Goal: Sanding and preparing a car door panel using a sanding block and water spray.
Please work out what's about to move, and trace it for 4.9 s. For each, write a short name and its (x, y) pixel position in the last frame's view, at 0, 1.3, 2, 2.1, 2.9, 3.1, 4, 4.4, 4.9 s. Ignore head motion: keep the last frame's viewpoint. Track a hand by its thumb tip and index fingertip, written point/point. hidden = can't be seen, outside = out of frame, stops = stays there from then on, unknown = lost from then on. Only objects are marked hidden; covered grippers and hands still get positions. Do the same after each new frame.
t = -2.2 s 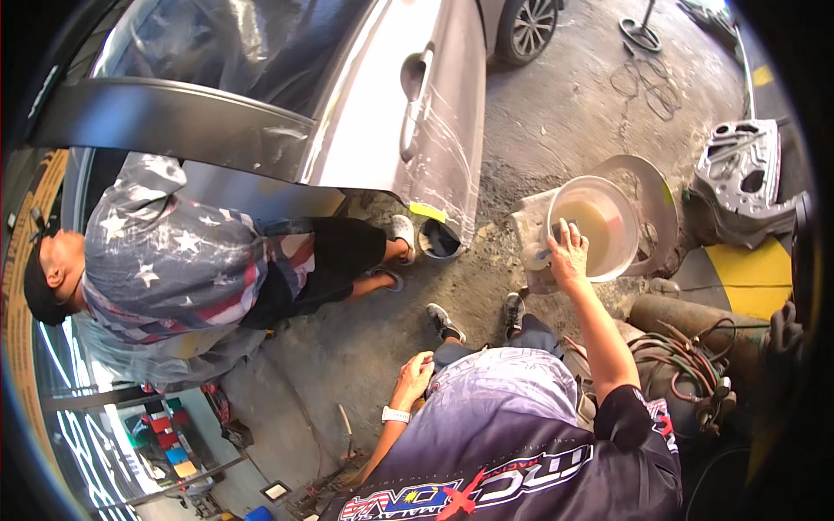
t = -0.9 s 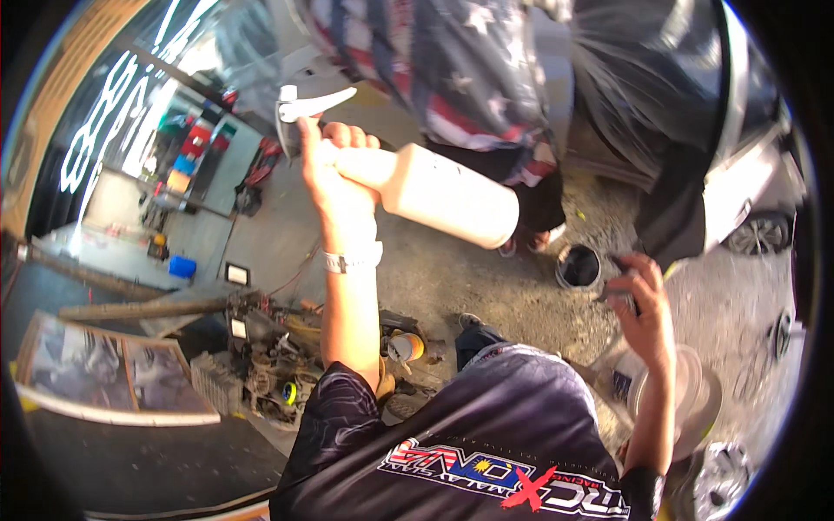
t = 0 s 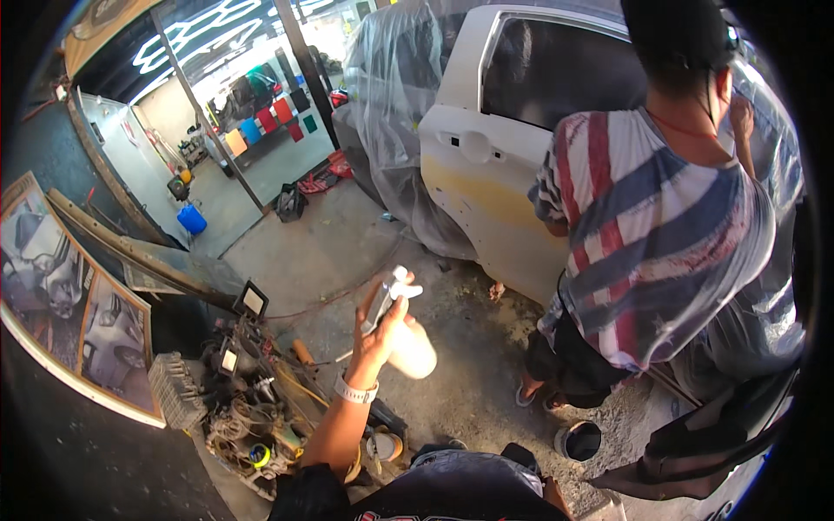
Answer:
translucent spray bottle with grey trigger head: (403, 332) (393, 96) (381, 75) (380, 72) (408, 72) (414, 78) (417, 81) (421, 91) (420, 90)
black sanding block: hidden hidden hidden hidden (521, 95) (518, 87) (500, 34) (502, 33) (505, 22)
left hand: (401, 294)/(398, 270) (399, 87)/(411, 78) (378, 57)/(397, 43) (383, 59)/(401, 47) (432, 55)/(439, 32) (441, 60)/(445, 55) (435, 62)/(440, 51) (440, 74)/(458, 70) (437, 80)/(450, 75)
right hand: (538, 487)/(542, 479) (468, 331)/(472, 329) (438, 310)/(444, 313) (442, 309)/(449, 312) (522, 106)/(523, 81) (521, 98)/(517, 73) (511, 48)/(497, 26) (507, 48)/(497, 35) (515, 38)/(501, 25)

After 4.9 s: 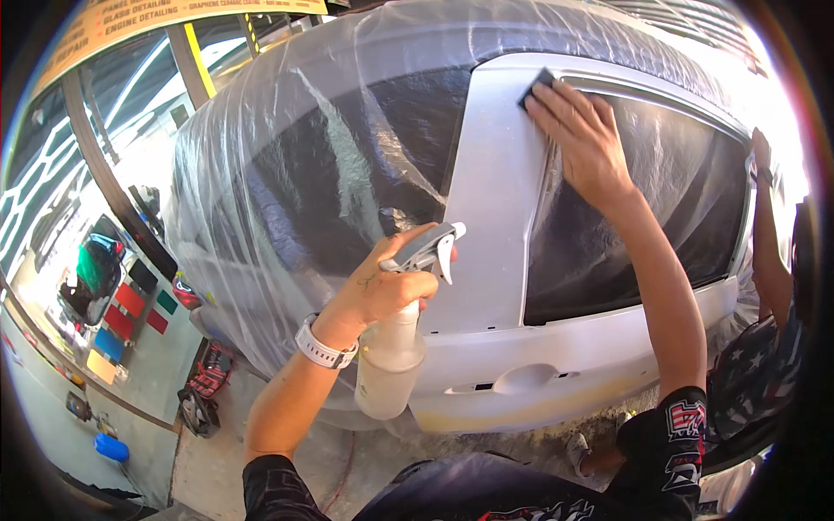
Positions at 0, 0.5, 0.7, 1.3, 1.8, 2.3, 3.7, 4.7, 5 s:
translucent spray bottle with grey trigger head: (395, 336) (394, 339) (393, 341) (391, 346) (390, 347) (388, 345) (378, 340) (383, 346) (390, 345)
black sanding block: (538, 91) (538, 77) (508, 145) (493, 99) (509, 128) (554, 85) (521, 144) (542, 141) (554, 103)
left hand: (425, 292)/(448, 266) (425, 294)/(437, 284) (424, 298)/(443, 282) (424, 297)/(449, 241) (419, 300)/(449, 238) (421, 306)/(447, 242) (404, 309)/(443, 244) (394, 315)/(437, 254) (405, 315)/(435, 277)
right hand: (565, 131)/(531, 101) (557, 120)/(528, 88) (536, 179)/(505, 153) (508, 143)/(478, 115) (530, 171)/(502, 144) (555, 124)/(541, 79) (529, 184)/(513, 146) (553, 182)/(545, 140) (555, 145)/(549, 103)

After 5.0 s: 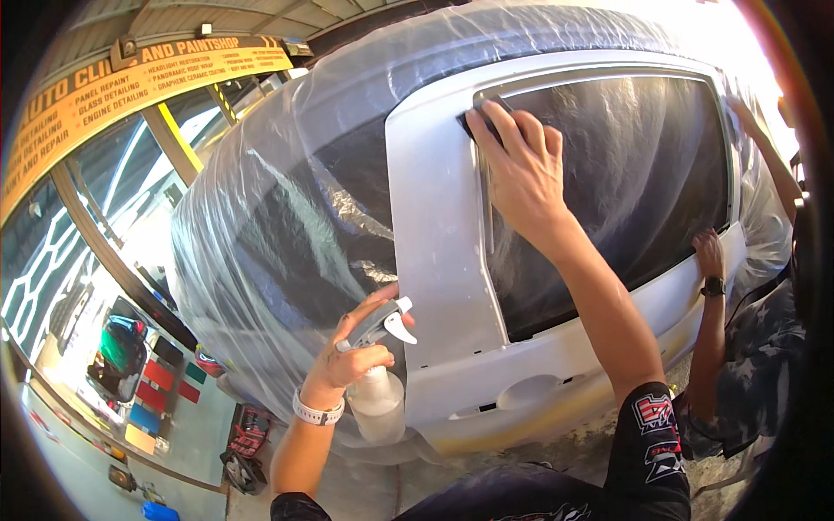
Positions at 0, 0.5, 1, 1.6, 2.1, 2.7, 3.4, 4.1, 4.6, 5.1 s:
translucent spray bottle with grey trigger head: (375, 387) (373, 388) (356, 375) (374, 410) (406, 456) (421, 459) (412, 457) (405, 451) (415, 460) (430, 456)
black sanding block: (481, 119) (481, 144) (462, 156) (451, 247) (430, 255) (424, 160) (439, 296) (466, 317) (476, 322) (488, 296)
left hand: (384, 358)/(406, 317) (378, 358)/(395, 298) (367, 335)/(375, 293) (375, 391)/(380, 372) (404, 432)/(407, 397) (417, 434)/(410, 395) (419, 442)/(425, 414) (417, 446)/(428, 416) (419, 444)/(410, 397) (422, 440)/(405, 398)
right hand: (495, 159)/(475, 120) (500, 187)/(470, 136) (499, 199)/(454, 161) (479, 276)/(445, 262) (465, 279)/(429, 270) (456, 222)/(415, 205) (458, 314)/(420, 300) (479, 324)/(453, 317) (487, 341)/(462, 337) (518, 295)/(488, 299)

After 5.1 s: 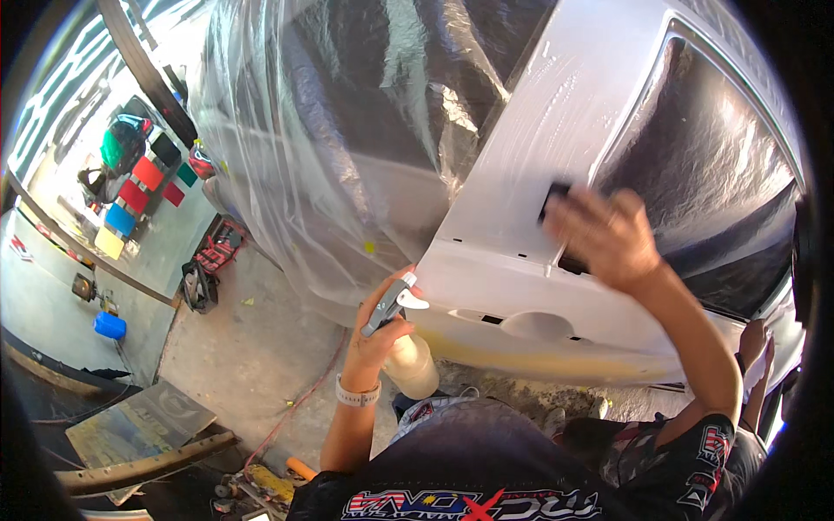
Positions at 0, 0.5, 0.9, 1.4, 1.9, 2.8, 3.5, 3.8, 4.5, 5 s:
translucent spray bottle with grey trigger head: (405, 348) (402, 351) (406, 352) (400, 355) (388, 347) (396, 353) (382, 350) (382, 351) (385, 347) (397, 354)
black sanding block: (558, 206) (597, 114) (563, 224) (554, 238) (527, 235) (493, 217) (543, 155) (563, 99) (553, 141) (566, 224)
left hand: (405, 325)/(408, 268) (402, 326)/(405, 271) (411, 325)/(412, 270) (411, 328)/(414, 270) (382, 329)/(383, 281) (402, 330)/(408, 273) (396, 334)/(417, 275) (395, 334)/(418, 277) (397, 330)/(411, 274) (398, 327)/(407, 272)
right hand: (588, 225)/(558, 209) (623, 174)/(585, 142) (560, 255)/(537, 235) (560, 270)/(533, 246) (533, 273)/(505, 246) (512, 259)/(477, 230) (530, 214)/(509, 183) (580, 168)/(544, 125) (573, 196)/(539, 159) (565, 249)/(538, 225)

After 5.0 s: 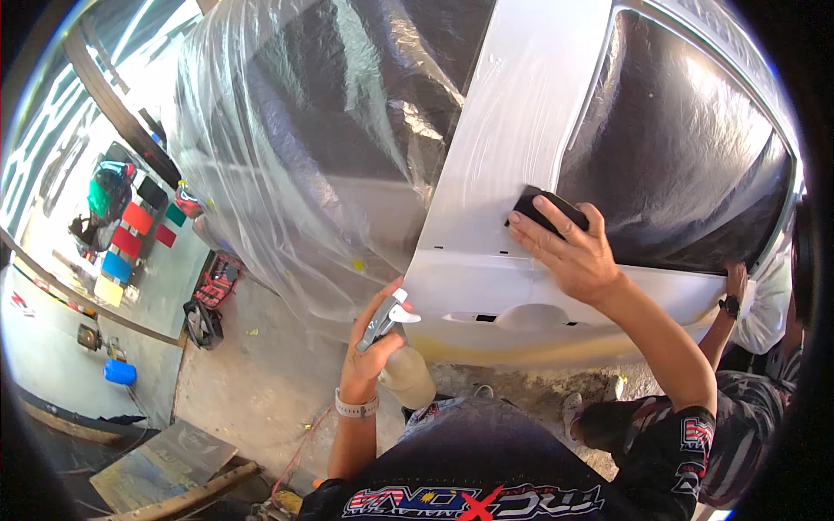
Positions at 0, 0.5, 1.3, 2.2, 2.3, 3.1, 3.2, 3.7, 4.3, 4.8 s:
translucent spray bottle with grey trigger head: (400, 362) (398, 358) (351, 378) (397, 458) (404, 461) (380, 454) (378, 451) (410, 469) (416, 459) (440, 418)
black sanding block: (545, 214) (562, 209) hidden hidden hidden hidden hidden hidden hidden hidden
left hand: (398, 336)/(399, 282) (400, 330)/(399, 276) (355, 358)/(367, 337) (410, 441)/(425, 424) (418, 444)/(434, 429) (392, 437)/(406, 417) (389, 433)/(404, 411) (424, 454)/(444, 435) (433, 443)/(448, 427) (455, 406)/(470, 385)
right hand: (548, 239)/(518, 219) (559, 246)/(532, 220) (460, 510)/(470, 502) (436, 513)/(448, 509) (434, 515)/(447, 513) (454, 494)/(466, 485) (454, 494)/(466, 485) (453, 505)/(464, 496) (477, 497)/(486, 487) (512, 466)/(517, 454)

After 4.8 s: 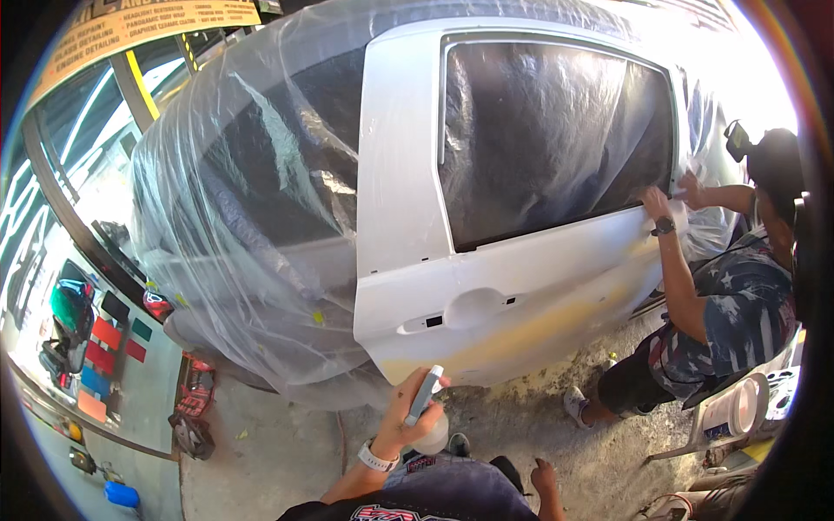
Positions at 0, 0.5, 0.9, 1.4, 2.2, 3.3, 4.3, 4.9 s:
translucent spray bottle with grey trigger head: (427, 419) (449, 434) (487, 467) (506, 468) (479, 412) (576, 382) (546, 378) (483, 380)
black sanding block: hidden (530, 474) hidden hidden hidden (591, 478) (587, 458) hidden
left hand: (436, 405)/(442, 382) (450, 415)/(456, 392) (498, 449)/(513, 435) (515, 456)/(536, 445) (486, 414)/(503, 401) (583, 383)/(590, 367) (554, 377)/(558, 364) (491, 372)/(498, 347)
right hand: (536, 468)/(535, 457) (528, 482)/(534, 469) outside/(523, 506) outside/(515, 515) (500, 513)/(514, 503) (584, 487)/(590, 475) (577, 469)/(586, 455) (581, 375)/(575, 346)

